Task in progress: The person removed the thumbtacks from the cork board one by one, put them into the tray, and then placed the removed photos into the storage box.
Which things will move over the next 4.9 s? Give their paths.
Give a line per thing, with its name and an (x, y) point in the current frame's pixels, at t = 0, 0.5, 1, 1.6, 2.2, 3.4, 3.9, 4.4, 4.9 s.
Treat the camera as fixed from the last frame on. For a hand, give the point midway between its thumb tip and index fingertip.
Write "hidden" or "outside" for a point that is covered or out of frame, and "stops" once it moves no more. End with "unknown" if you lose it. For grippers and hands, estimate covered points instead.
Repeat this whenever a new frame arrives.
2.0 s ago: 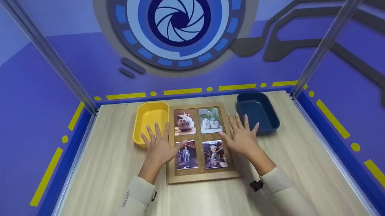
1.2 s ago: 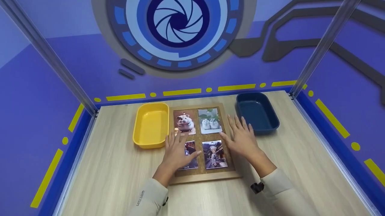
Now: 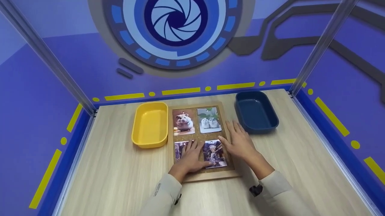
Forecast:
right hand: (225, 131) (224, 136) (218, 146) (217, 147) (216, 145) stops

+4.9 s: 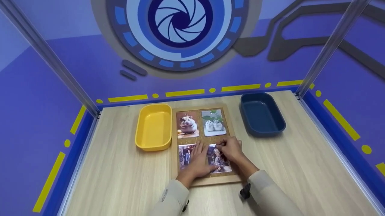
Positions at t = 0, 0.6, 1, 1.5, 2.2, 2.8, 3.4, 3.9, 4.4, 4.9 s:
small metal thumbtack: (217, 145) (216, 146) (217, 145) (217, 145) (218, 145) (226, 139) (240, 129) (253, 121) (258, 118) (258, 118)
right hand: (218, 147) (219, 148) (219, 148) (219, 148) (221, 146) (229, 141) (244, 132) (257, 124) (261, 121) (261, 121)

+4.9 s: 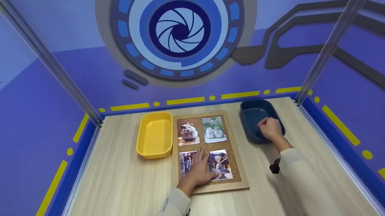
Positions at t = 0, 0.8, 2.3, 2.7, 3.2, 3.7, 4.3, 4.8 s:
right hand: (261, 127) (263, 130) (263, 126) (257, 126) (247, 139) (236, 154) (230, 155) (229, 157)

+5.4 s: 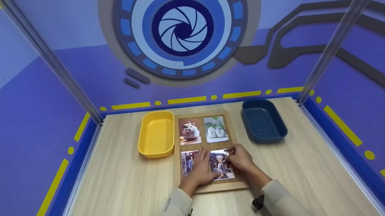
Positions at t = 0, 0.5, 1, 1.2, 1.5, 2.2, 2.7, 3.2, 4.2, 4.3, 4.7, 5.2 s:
yellow plastic storage box: (156, 134) (156, 134) (156, 134) (156, 134) (156, 134) (156, 134) (156, 135) (156, 138) (156, 141) stops
left hand: (217, 163) (217, 162) (216, 163) (214, 161) (196, 151) (148, 147) (147, 148) (147, 151) (148, 155) stops

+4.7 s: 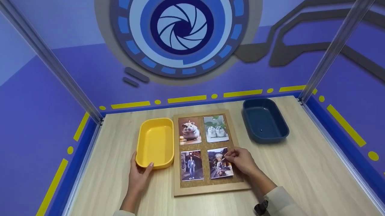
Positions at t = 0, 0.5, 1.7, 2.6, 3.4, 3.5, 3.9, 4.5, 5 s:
photo of a person in a light hat: (220, 163) (221, 163) (197, 147) (160, 146) (154, 149) stops
right hand: (228, 159) (229, 157) (205, 140) (171, 140) (165, 150) (166, 151) (165, 150) (170, 138) (203, 136)

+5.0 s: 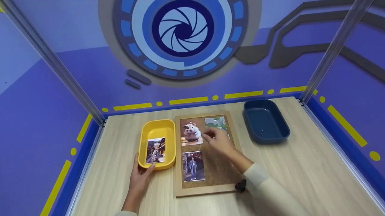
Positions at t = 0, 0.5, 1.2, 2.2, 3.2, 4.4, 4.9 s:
yellow plastic storage box: (157, 144) (157, 144) (157, 144) (158, 135) stops
left hand: (147, 159) (147, 159) (148, 161) (148, 154) (177, 160) (193, 164) (193, 165)
right hand: (205, 137) (214, 146) (218, 147) (217, 148) (215, 151) (202, 155) (198, 153)

